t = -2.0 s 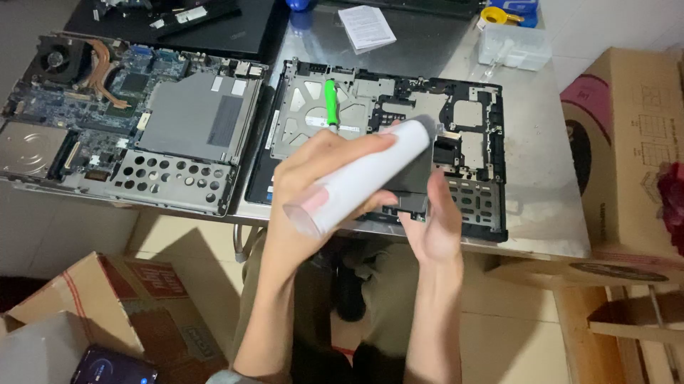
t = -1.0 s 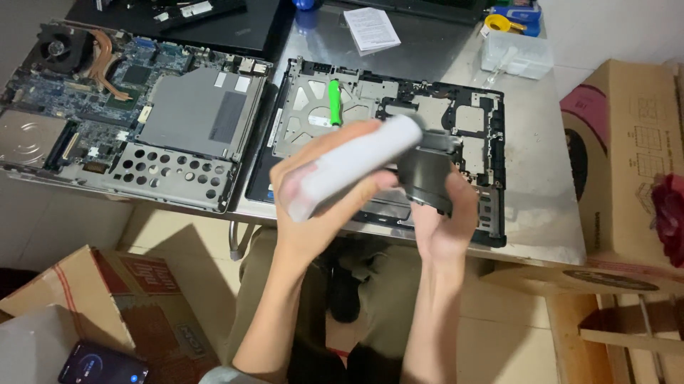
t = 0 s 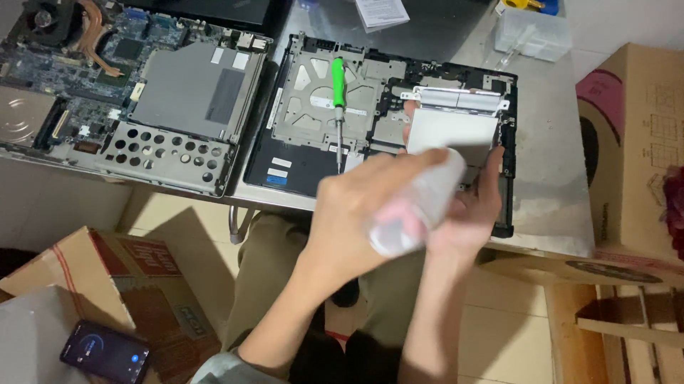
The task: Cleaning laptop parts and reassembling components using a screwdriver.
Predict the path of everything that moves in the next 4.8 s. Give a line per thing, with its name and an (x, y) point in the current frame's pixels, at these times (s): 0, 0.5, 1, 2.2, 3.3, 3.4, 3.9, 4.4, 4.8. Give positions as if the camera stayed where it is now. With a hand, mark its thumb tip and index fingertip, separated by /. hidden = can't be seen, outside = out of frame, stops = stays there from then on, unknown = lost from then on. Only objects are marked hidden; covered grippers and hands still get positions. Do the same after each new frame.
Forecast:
white and pink cleaning brush: (421, 201) (403, 199) (426, 202) (346, 153) (375, 170) (384, 162) (346, 151) (294, 126) (187, 95)
gray laptop touchpad module: (451, 134) (452, 135) (452, 132) (451, 148) (421, 117) (430, 115) (443, 148) (452, 147) (445, 150)
left hand: (442, 212)/(437, 153) (420, 205)/(427, 154) (446, 215)/(449, 158) (386, 158)/(367, 117) (416, 189)/(403, 129) (416, 179)/(409, 136) (391, 158)/(376, 124) (342, 129)/(319, 128) (194, 98)/(213, 82)
right hand: (505, 161)/(469, 133) (512, 151)/(447, 107) (506, 150)/(451, 100) (504, 148)/(468, 116) (466, 158)/(432, 129) (484, 152)/(434, 124) (482, 155)/(444, 114) (497, 148)/(462, 112) (467, 150)/(462, 134)

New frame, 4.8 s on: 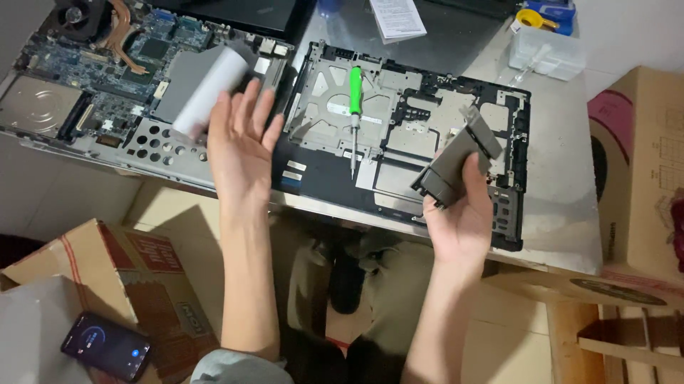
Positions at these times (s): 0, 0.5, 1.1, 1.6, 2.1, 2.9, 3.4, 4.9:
white and pink cleaning brush: (212, 94) (186, 87) (186, 87) (186, 87) (186, 87) (186, 87) (186, 87) (422, 193)
gray laptop touchpad module: (457, 160) (449, 163) (433, 131) (435, 133) (433, 133) (440, 133) (456, 160) (457, 168)
left hand: (217, 97)/(234, 82) (425, 189)/(419, 177) (409, 164)/(412, 150) (410, 163)/(413, 147) (408, 162)/(411, 148) (413, 165)/(420, 150) (355, 71)/(336, 78) (437, 211)/(409, 177)
right hand: (479, 161)/(475, 146) (471, 158)/(474, 143) (443, 164)/(439, 146) (440, 164)/(440, 145) (439, 164)/(440, 145) (450, 168)/(450, 143) (507, 156)/(453, 124) (506, 159)/(466, 122)

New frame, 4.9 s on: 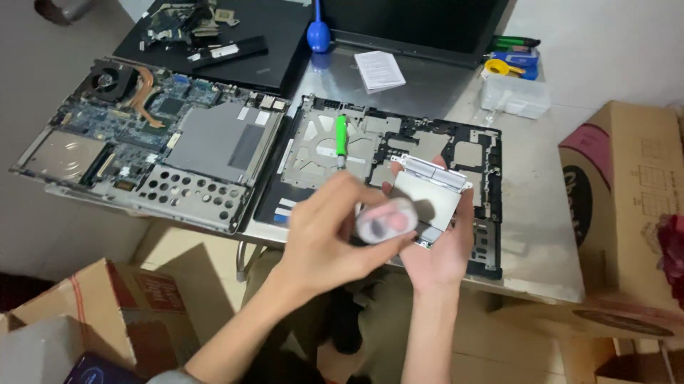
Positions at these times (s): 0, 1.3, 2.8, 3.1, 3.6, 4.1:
white and pink cleaning brush: (389, 220) (384, 236) (322, 189) (304, 158) (280, 155) (356, 192)
gray laptop touchpad module: (430, 198) (442, 193) (409, 205) (387, 206) (418, 212) (415, 216)
left hand: (404, 236)/(377, 206) (412, 220)/(402, 198) (350, 178)/(353, 163) (333, 167)/(341, 160) (305, 146)/(317, 152) (396, 190)/(386, 171)
right hand: (472, 189)/(434, 158) (500, 197)/(459, 151) (368, 220)/(403, 161) (351, 231)/(384, 194) (423, 212)/(414, 207) (477, 192)/(402, 156)

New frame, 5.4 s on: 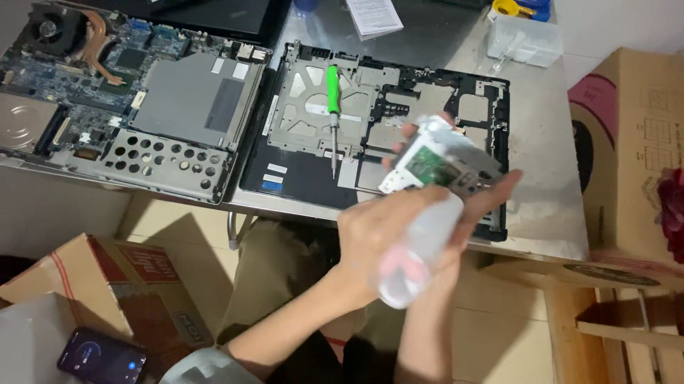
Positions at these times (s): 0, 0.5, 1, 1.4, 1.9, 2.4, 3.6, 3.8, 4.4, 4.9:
white and pink cleaning brush: (421, 247) (400, 207) (360, 171) (371, 182) (338, 173) (315, 175) (339, 179) (371, 202) (343, 192) (364, 192)
gray laptop touchpad module: (440, 169) (460, 161) (453, 166) (454, 166) (435, 169) (423, 179) (410, 148) (427, 162) (437, 184) (450, 174)
left hand: (445, 222)/(438, 189) (444, 233)/(442, 198) (418, 175)/(403, 156) (431, 188)/(429, 170) (402, 164)/(399, 136) (363, 150)/(345, 119) (387, 189)/(392, 158) (401, 204)/(407, 182) (416, 186)/(413, 164) (416, 174)/(395, 146)
right hand: (526, 178)/(442, 120) (540, 177)/(471, 120) (532, 168)/(462, 130) (534, 164)/(452, 123) (521, 164)/(430, 119) (511, 168)/(425, 136) (463, 173)/(401, 133) (429, 170)/(407, 130) (522, 179)/(450, 148) (534, 178)/(436, 130)

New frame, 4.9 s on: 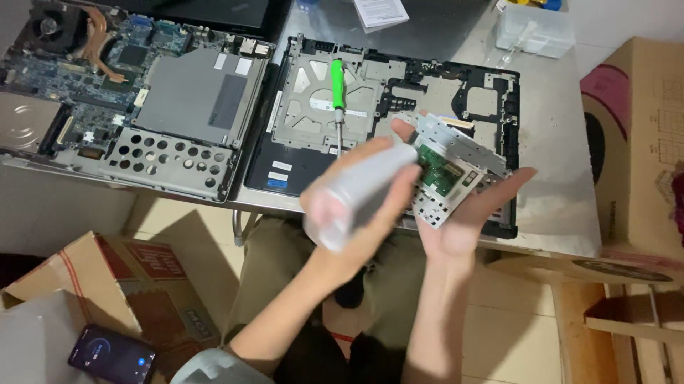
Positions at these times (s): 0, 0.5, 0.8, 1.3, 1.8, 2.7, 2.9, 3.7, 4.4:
white and pink cleaning brush: (359, 192) (406, 241) (367, 189) (366, 208) (373, 194) (366, 188) (342, 168) (359, 193) (345, 159)
gray laptop touchpad module: (449, 171) (457, 165) (462, 167) (443, 170) (440, 172) (429, 195) (420, 185) (428, 162) (431, 155)
left hand: (413, 173)/(391, 144) (437, 206)/(417, 182) (430, 179)/(404, 160) (412, 182)/(402, 165) (434, 196)/(433, 177) (411, 175)/(401, 159) (397, 169)/(391, 163) (400, 165)/(386, 141) (402, 176)/(396, 157)
right hand: (535, 174)/(434, 125) (550, 179)/(447, 128) (548, 177)/(455, 136) (528, 163)/(430, 123) (511, 163)/(408, 125) (488, 151)/(388, 142) (487, 152)/(386, 133) (496, 148)/(409, 111) (495, 155)/(421, 109)

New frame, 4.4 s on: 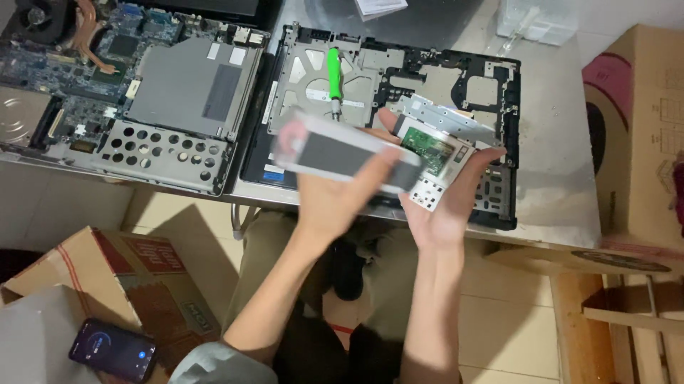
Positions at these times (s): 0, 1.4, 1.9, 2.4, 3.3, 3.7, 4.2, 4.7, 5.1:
white and pink cleaning brush: (347, 153) (336, 122) (341, 121) (344, 121) (354, 124) (348, 132) (343, 120) (352, 151) (391, 104)
gray laptop touchpad module: (436, 149) (394, 103) (398, 102) (399, 100) (408, 108) (404, 111) (399, 104) (408, 131) (448, 140)
left hand: (406, 171)/(400, 151) (335, 103)/(370, 106) (340, 98)/(378, 104) (343, 97)/(382, 104) (353, 99)/(388, 108) (349, 105)/(385, 111) (340, 101)/(374, 107) (364, 135)/(396, 142) (440, 91)/(413, 63)

